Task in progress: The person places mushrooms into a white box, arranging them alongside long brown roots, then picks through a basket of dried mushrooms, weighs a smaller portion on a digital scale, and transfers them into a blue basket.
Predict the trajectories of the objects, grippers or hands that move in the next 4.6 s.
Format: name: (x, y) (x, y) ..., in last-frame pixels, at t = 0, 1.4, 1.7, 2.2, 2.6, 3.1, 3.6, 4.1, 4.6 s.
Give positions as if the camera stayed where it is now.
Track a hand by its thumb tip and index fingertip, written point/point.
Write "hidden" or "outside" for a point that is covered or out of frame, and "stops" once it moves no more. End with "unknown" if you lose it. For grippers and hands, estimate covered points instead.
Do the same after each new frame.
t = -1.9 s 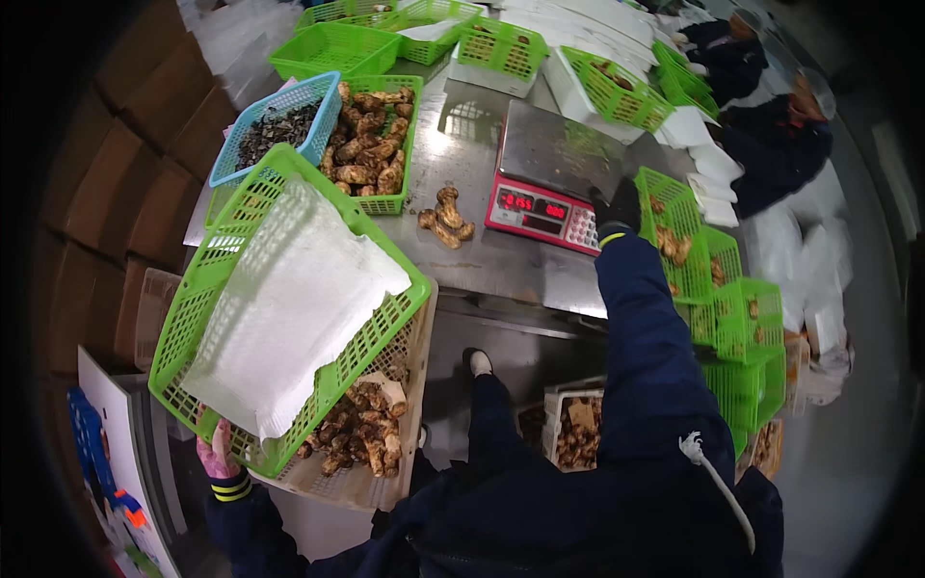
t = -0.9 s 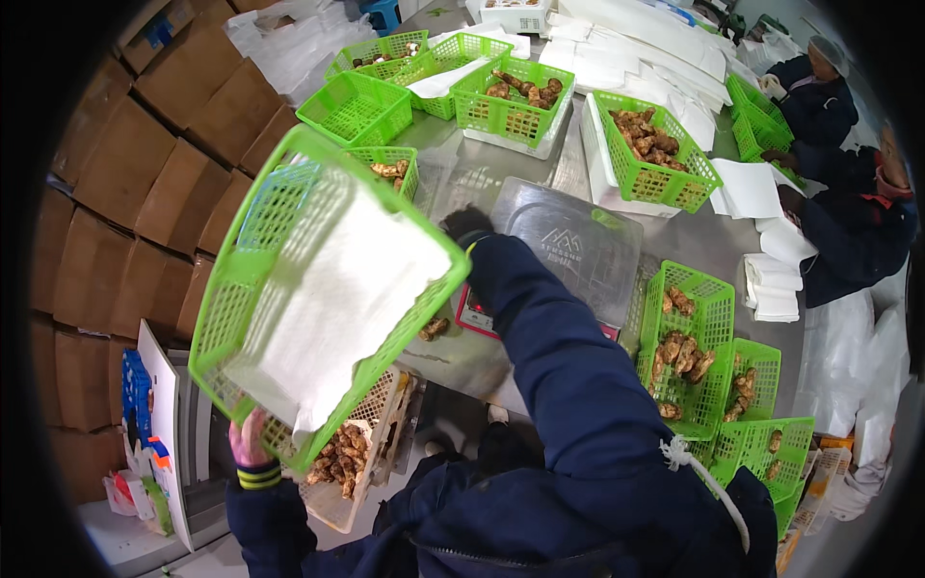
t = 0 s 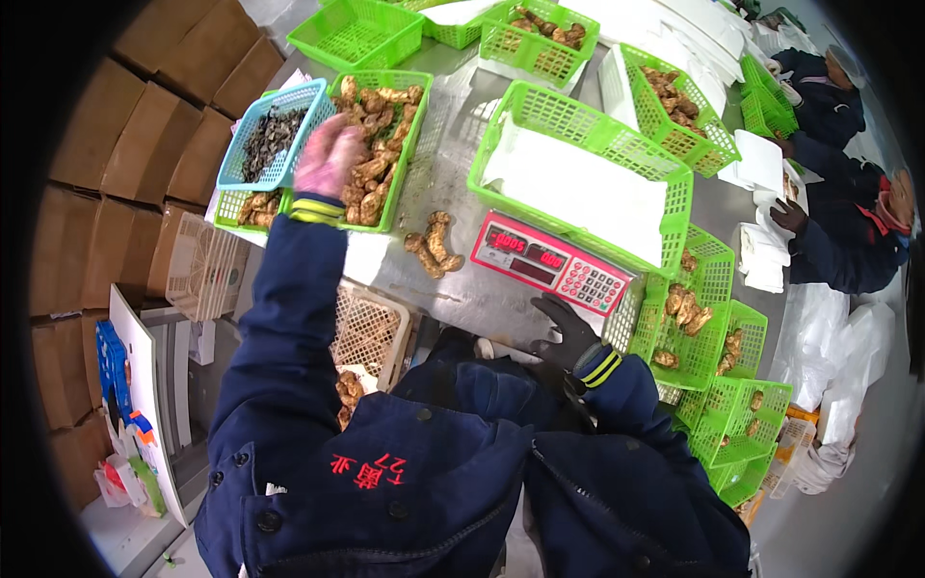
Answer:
light blue plastic basket of dried mushrooms: (272, 137) (275, 208) (318, 255) (340, 282) (403, 144) (552, 98) (581, 96) (582, 105) (590, 111)
left hand: (351, 136)/(345, 120) (269, 277)/(271, 264) (322, 342)/(300, 319) (334, 369)/(308, 341) (336, 250)/(322, 201) (452, 124)/(455, 88) (479, 120)/(473, 91) (484, 130)/(479, 103) (489, 134)/(488, 121)
right hand: (534, 341)/(535, 303) (607, 294)/(615, 286) (537, 319)/(532, 281) (344, 272)/(303, 232) (535, 93)/(547, 73) (618, 111)/(617, 117) (623, 132)/(628, 136) (623, 145)/(628, 149) (572, 182)/(589, 136)

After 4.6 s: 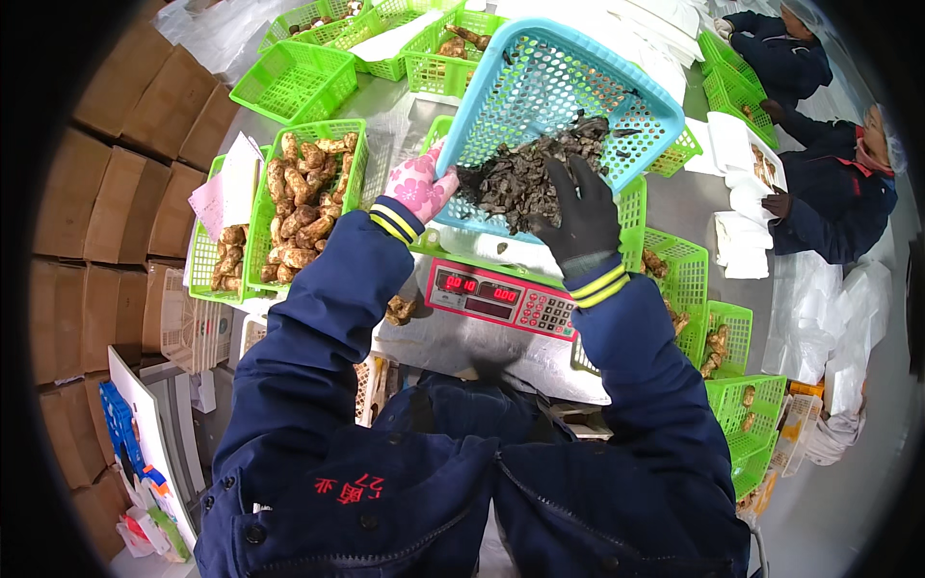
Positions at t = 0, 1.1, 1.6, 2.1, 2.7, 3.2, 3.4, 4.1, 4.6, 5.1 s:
light blue plastic basket of dried mushrooms: (556, 127) (550, 114) (546, 107) (543, 100) (535, 103) (514, 97) (503, 94) (508, 88) (474, 95) (394, 134)
portion of dark dried mushroom pieces: (546, 195) (536, 231) (529, 237) (538, 239) (533, 238) stops
left hand: (452, 172)/(450, 157) (450, 162)/(445, 128) (452, 155)/(442, 118) (450, 147)/(439, 111) (441, 150)/(433, 120) (430, 135)/(422, 113) (424, 136)/(417, 113) (424, 142)/(410, 117) (408, 135)/(407, 117) (328, 179)/(332, 158)
right hand: (544, 212)/(557, 162) (541, 222)/(530, 181) (527, 202)/(510, 191) (542, 198)/(542, 151) (533, 198)/(522, 190) (579, 223)/(564, 207) (577, 211)/(566, 189) (525, 194)/(513, 173) (556, 217)/(549, 194) (559, 212)/(550, 192)

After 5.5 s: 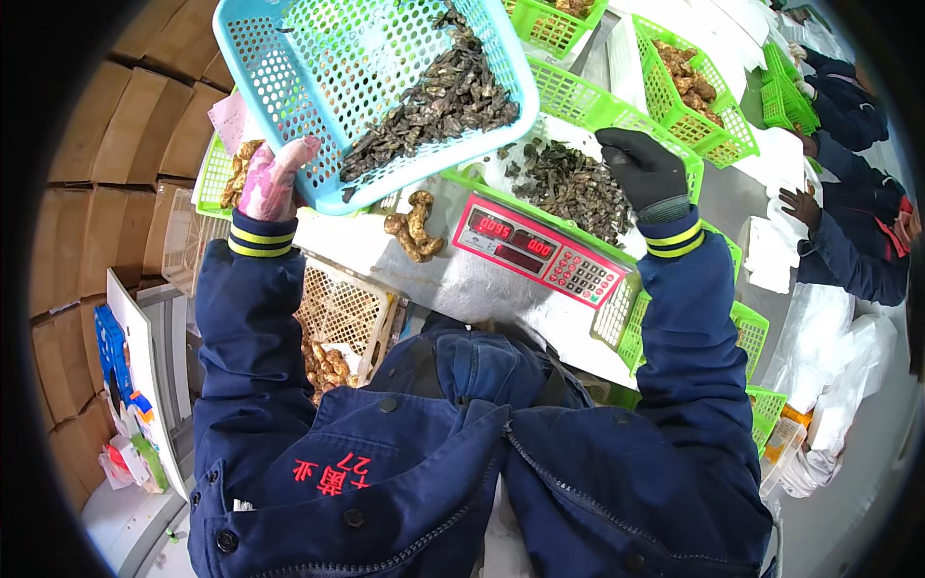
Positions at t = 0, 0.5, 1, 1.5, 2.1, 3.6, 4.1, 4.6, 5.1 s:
light blue plastic basket of dried mushrooms: (376, 79) (318, 106) (281, 176) (222, 318) (191, 445) (116, 372) (111, 353) (109, 344) (107, 352)
left hand: (310, 140)/(317, 116) (264, 175)/(272, 165) (263, 266)/(265, 246) (261, 389)/(253, 369) (228, 478)/(220, 467) (134, 405)/(134, 394) (130, 384)/(128, 371) stops
right hand: (611, 156)/(602, 137) (630, 160)/(628, 153) (592, 165)/(589, 130) (420, 248)/(405, 232) (278, 401)/(269, 390) (122, 366)/(123, 353) (113, 354)/(114, 338) (88, 350)/(77, 355) (92, 350)/(90, 352)

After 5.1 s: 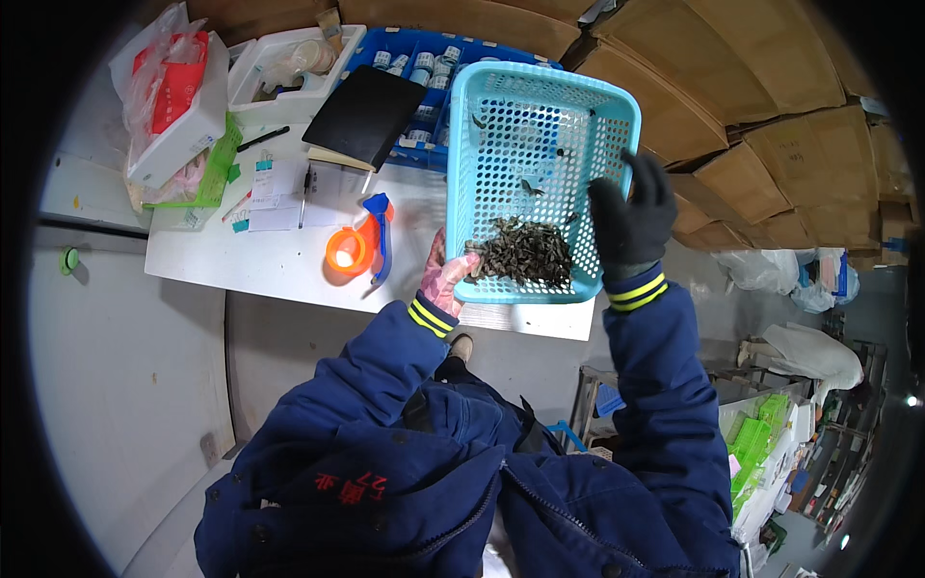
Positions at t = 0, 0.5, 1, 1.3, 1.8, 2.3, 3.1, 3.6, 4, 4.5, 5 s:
light blue plastic basket of dried mushrooms: (539, 181) (551, 176) (553, 189) (549, 187) (565, 209) (552, 198) (546, 195) (465, 123) (396, 111) (510, 153) (530, 133)
left hand: (475, 259)/(465, 222) (480, 259)/(473, 221) (481, 275)/(475, 225) (478, 274)/(474, 226) (484, 290)/(478, 242) (476, 284)/(472, 233) (474, 273)/(468, 227) (355, 165)/(361, 156) (282, 183)/(283, 158) (424, 216)/(424, 190) (459, 148)/(460, 150)
right hand: (605, 191)/(607, 180) (531, 239)/(522, 207) (580, 169)/(582, 158) (560, 202)/(563, 189) (515, 150)/(522, 150) (578, 200)/(579, 195) (553, 259)/(548, 250) (596, 283)/(594, 273) (549, 231)/(543, 214) (555, 260)/(559, 246) (568, 349)/(570, 340)

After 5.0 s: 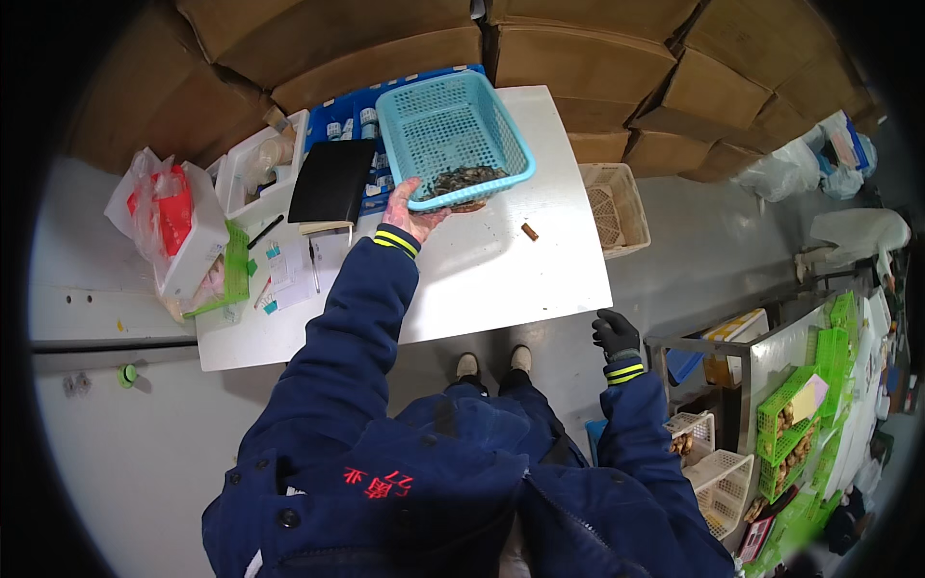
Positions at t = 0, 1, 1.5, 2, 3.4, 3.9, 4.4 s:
light blue plastic basket of dried mushrooms: (452, 140) (475, 157) hidden hidden hidden hidden hidden
left hand: (414, 180)/(421, 181) (546, 343)/(549, 340) (680, 331)/(678, 330) (724, 267)/(722, 272) (824, 239)/(826, 240) (842, 254)/(843, 261) (846, 303)/(844, 304)
right hand: (597, 322)/(597, 313) (611, 418)/(610, 411) (696, 420)/(703, 406) (741, 358)/(743, 347) (829, 253)/(830, 249) (859, 247)/(862, 250) (855, 282)/(855, 284)

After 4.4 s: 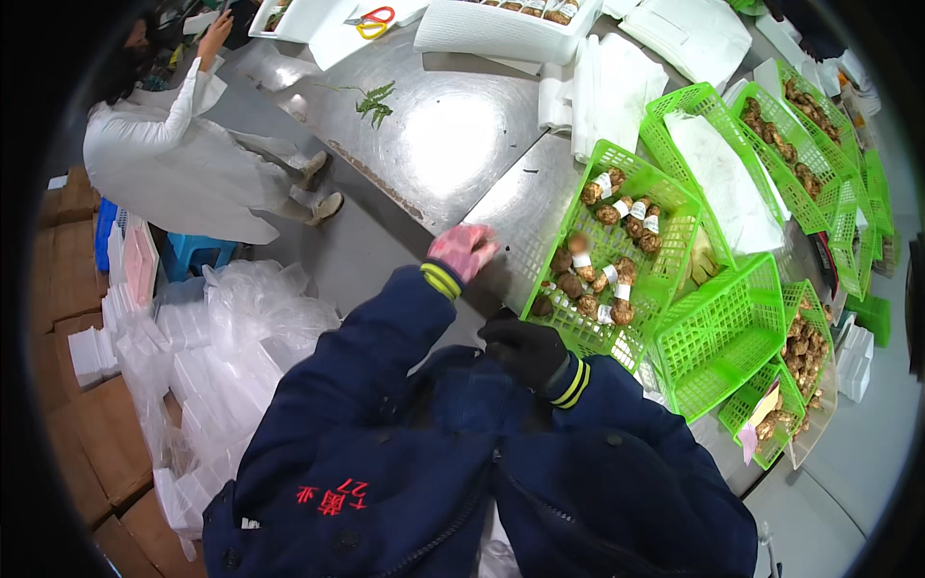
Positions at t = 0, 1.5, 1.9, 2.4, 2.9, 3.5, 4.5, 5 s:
left hand: (493, 246)/(488, 234) (524, 168)/(524, 170) (496, 81)/(498, 80) outside outside (445, 184)/(455, 186) (453, 261)/(464, 256) (375, 229)/(388, 222)
right hand: (493, 351)/(486, 334) (509, 265)/(514, 265) (518, 196)/(527, 187) (525, 178)/(526, 184) (522, 179)/(523, 186) (468, 202)/(472, 198) (505, 308)/(513, 314) (428, 265)/(434, 262)

